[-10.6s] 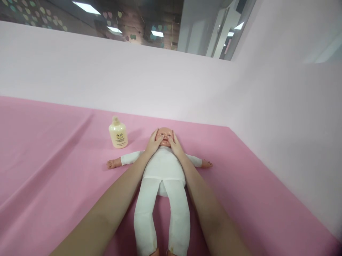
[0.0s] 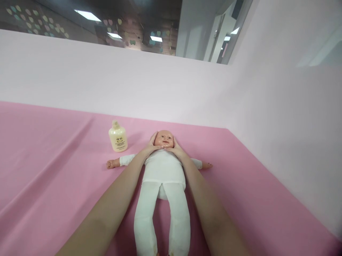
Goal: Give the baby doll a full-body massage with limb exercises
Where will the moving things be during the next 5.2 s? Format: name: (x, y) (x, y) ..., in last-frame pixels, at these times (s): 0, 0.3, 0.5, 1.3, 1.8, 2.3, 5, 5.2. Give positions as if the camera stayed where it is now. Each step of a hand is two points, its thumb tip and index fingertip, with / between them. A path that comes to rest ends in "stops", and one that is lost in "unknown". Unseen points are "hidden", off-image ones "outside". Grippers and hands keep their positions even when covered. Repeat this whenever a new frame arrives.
left hand: (163, 146)/(157, 131) (163, 147)/(157, 131) (163, 148)/(158, 131) (159, 148)/(157, 131) (159, 145)/(158, 131) (158, 148)/(157, 131) (157, 136)/(157, 132) (163, 141)/(157, 132)

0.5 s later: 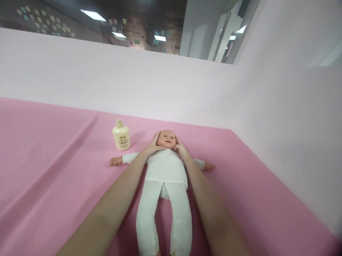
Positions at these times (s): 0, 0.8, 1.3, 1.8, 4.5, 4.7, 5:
left hand: (165, 147)/(160, 130) (161, 147)/(160, 130) (162, 144)/(160, 130) (160, 147)/(160, 131) (160, 135)/(160, 132) (165, 140)/(160, 131) (165, 140)/(164, 131)

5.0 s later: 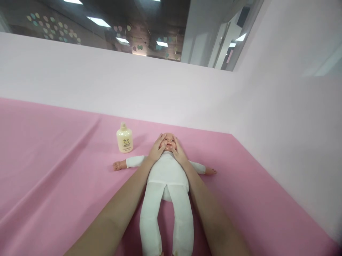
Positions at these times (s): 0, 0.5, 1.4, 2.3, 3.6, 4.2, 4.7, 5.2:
left hand: (166, 143)/(166, 135) (159, 135)/(158, 126) (170, 166)/(172, 156) (167, 181)/(174, 178) (150, 159)/(149, 154) (154, 161)/(152, 155) (154, 161)/(152, 154) (185, 211)/(194, 197)
right hand: (170, 146)/(173, 135) (177, 154)/(176, 147) (158, 197)/(150, 191) (155, 176)/(149, 171) (192, 162)/(193, 159) (142, 205)/(139, 190) (171, 165)/(168, 157) (182, 160)/(181, 154)

